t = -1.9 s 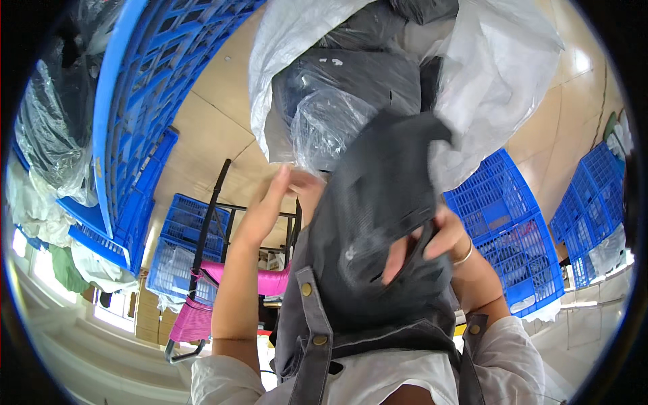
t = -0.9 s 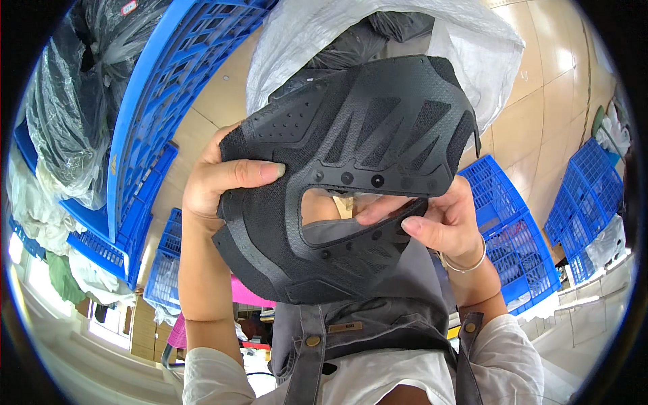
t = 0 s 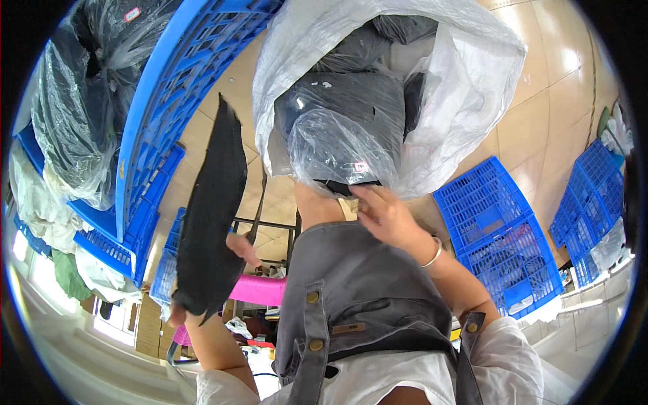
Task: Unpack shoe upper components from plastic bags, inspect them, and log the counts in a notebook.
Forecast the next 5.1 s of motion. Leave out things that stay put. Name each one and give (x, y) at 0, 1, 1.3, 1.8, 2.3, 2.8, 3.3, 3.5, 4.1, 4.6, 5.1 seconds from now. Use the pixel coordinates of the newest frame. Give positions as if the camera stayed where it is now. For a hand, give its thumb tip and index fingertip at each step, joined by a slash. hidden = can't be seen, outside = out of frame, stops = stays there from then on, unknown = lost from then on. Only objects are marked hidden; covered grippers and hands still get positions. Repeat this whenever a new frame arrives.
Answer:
black shoe upper: (213, 208) (213, 172) (268, 162) (268, 150) (347, 82) (344, 34) (298, 116) (330, 71) (459, 258) (474, 401) (430, 396)
clear bag full of black shoe parts: (342, 130) (342, 128) (336, 134) (337, 132) (422, 120) (410, 67) (422, 74) stops
large white woven sack: (415, 91) (415, 91) (415, 91) (415, 91) (418, 97) (390, 74) (383, 82) (396, 82) (444, 291) stops
left hand: (164, 328)/(225, 227) (224, 214)/(203, 187) (263, 192)/(275, 181) (297, 175)/(290, 187) (366, 183)/(353, 184) (337, 68)/(328, 67) (289, 125)/(277, 81) (292, 150)/(237, 104) (437, 355)/(475, 263) outside/(463, 385) outside/(433, 390)
right hand: (363, 222)/(356, 194) (381, 170)/(388, 150) (383, 186)/(387, 176) (377, 194)/(380, 184) (507, 147)/(493, 140) (412, 116)/(411, 107) (396, 146)/(400, 126) (405, 162)/(408, 142) (451, 255)/(450, 227) (361, 312)/(365, 304) (337, 358)/(340, 360)

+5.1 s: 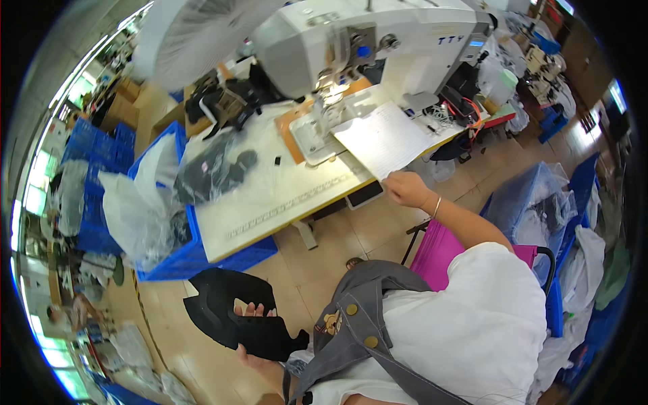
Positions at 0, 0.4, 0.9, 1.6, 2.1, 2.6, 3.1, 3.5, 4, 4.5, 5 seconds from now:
black shoe upper: (235, 314) (244, 277) (253, 267) (247, 243) (238, 275) (245, 354) (233, 385) (270, 364) (252, 361) (269, 328) (249, 350)
white rubber band: hidden hidden hidden hidden (316, 229) (289, 308) (340, 315) (308, 330) (301, 357) (335, 296) (332, 327)
left hand: (239, 349)/(236, 308) (245, 295)/(243, 266) (253, 284)/(251, 259) (260, 266)/(255, 235) (244, 285)/(214, 268) (263, 350)/(229, 350) (258, 391)/(240, 366) (274, 398)/(280, 375) (268, 360)/(257, 335) (252, 342)/(258, 322) (235, 366)/(226, 344)
right hand: (392, 187)/(387, 182) (437, 128)/(436, 125) (432, 117)/(433, 116) (424, 142)/(415, 142) (313, 256)/(289, 233) (289, 315)/(275, 297) (344, 333)/(340, 307) (305, 346)/(279, 325) (312, 363)/(283, 358) (321, 313)/(307, 283) (325, 345)/(312, 329)

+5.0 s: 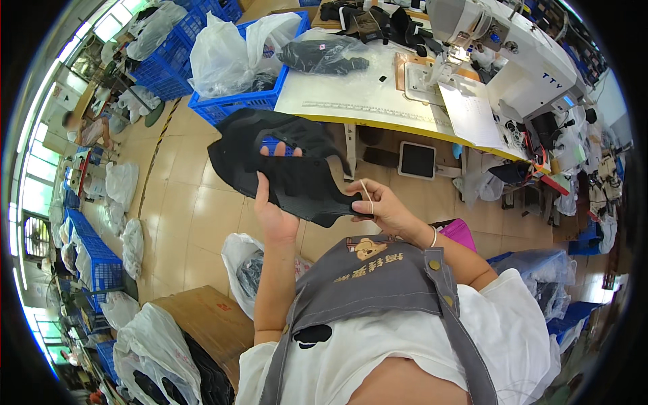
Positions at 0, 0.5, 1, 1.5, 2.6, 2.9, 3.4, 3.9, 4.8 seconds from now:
black shoe upper: (283, 167) (297, 172) (371, 165) (421, 191) (314, 209) (386, 218) (498, 225) (553, 314) (540, 293)
white rubber band: (368, 197) (387, 200) (422, 196) (431, 197) (401, 208) (414, 207) (538, 246) hidden hidden
left hand: (258, 172)/(268, 147) (278, 169)/(286, 145) (389, 169)/(377, 145) (403, 188)/(403, 181) (395, 219)/(394, 213) (410, 208)/(412, 187) (420, 190)/(423, 185) (386, 175)/(386, 174) (384, 94)/(385, 84)
right hand: (352, 208)/(346, 193) (378, 215)/(362, 191) (414, 194)/(409, 181) (429, 206)/(428, 197) (399, 223)/(403, 195) (428, 213)/(427, 193) (541, 251)/(531, 258) (533, 307)/(539, 313) (511, 338)/(497, 347)

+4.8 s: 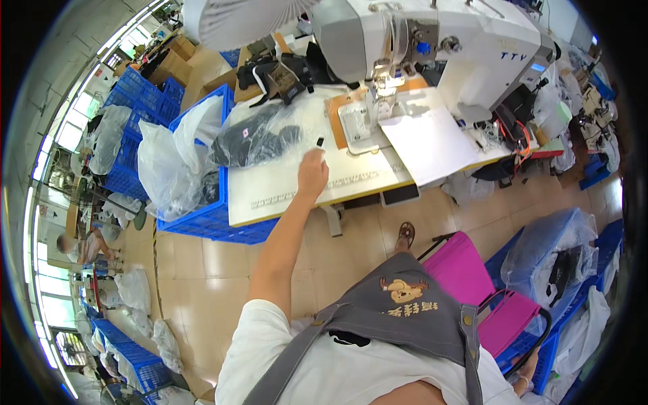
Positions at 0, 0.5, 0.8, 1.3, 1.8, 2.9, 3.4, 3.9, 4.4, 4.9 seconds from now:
open white notebook: (427, 144) (427, 144) (429, 146) (420, 146) (423, 148) (433, 148) (397, 161) stops
clear plastic bag with pink sticker: (255, 139) (255, 139) (250, 141) (265, 147) (288, 170) (281, 162) (289, 175) (285, 175) (280, 178) (273, 147)
stack of black shoe uppers: (255, 142) (255, 142) (254, 142) (278, 145) (299, 164) (290, 159) (291, 176) (280, 176) (279, 178) (271, 157)
left hand: (325, 162)/(322, 150) (285, 151)/(275, 139) (284, 151)/(278, 142) (272, 162)/(266, 156) (317, 184)/(308, 170) (296, 175)/(292, 154) (328, 220)/(320, 200) (235, 182)/(226, 192) (226, 191)/(232, 190) (223, 192)/(236, 196)
right hand: (544, 330)/(533, 342) (538, 257)/(545, 263) (453, 193)/(445, 168) (435, 178)/(423, 157) (439, 180)/(428, 159) (439, 181)/(429, 159) (319, 194)/(307, 185) (316, 184)/(298, 173) (309, 178)/(289, 172) (273, 129)/(256, 130)

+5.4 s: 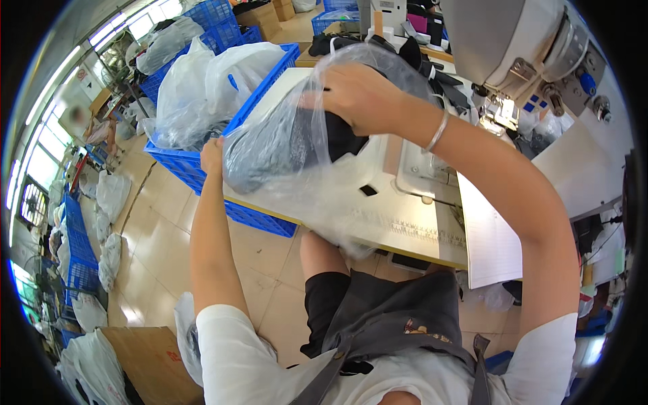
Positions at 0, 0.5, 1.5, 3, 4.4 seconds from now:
clear plastic bag with pink sticker: (289, 147) (274, 158) (327, 118) (354, 112) (354, 112)
stack of black shoe uppers: (309, 132) (328, 173) (248, 92) (302, 237) (308, 214)
left hand: (222, 137)/(221, 141) (192, 140)/(191, 137) (221, 154)/(232, 144) (295, 232)/(306, 212) (327, 240)/(319, 219)
right hand: (334, 110)/(295, 105) (409, 150)/(374, 155) (317, 17)/(302, 13) (386, 285)/(352, 231) (348, 257)/(340, 215)

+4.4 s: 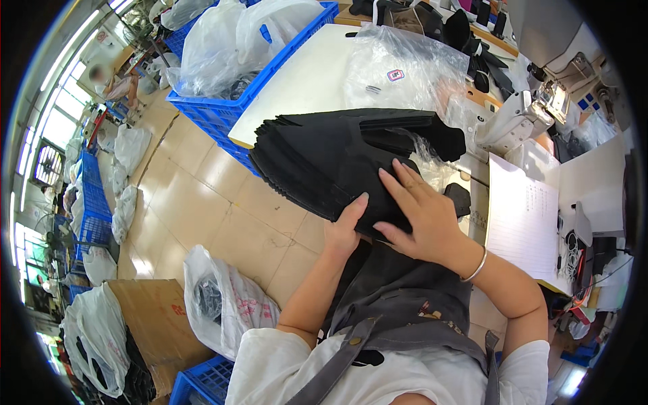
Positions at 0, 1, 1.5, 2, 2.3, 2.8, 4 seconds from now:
stack of black shoe uppers: (349, 167) (355, 159) (356, 160) (356, 157) (358, 155) (363, 155) (377, 162)
left hand: (365, 198)/(359, 175) (358, 201)/(363, 169) (370, 198)/(370, 166) (362, 200)/(363, 167) (362, 196)/(360, 166) (366, 194)/(362, 163) (330, 157)/(355, 126)
right hand: (386, 219)/(386, 173) (412, 207)/(398, 168) (427, 205)/(415, 167) (412, 214)/(411, 170) (426, 201)/(417, 171) (426, 202)/(425, 165) (445, 140)/(435, 93)

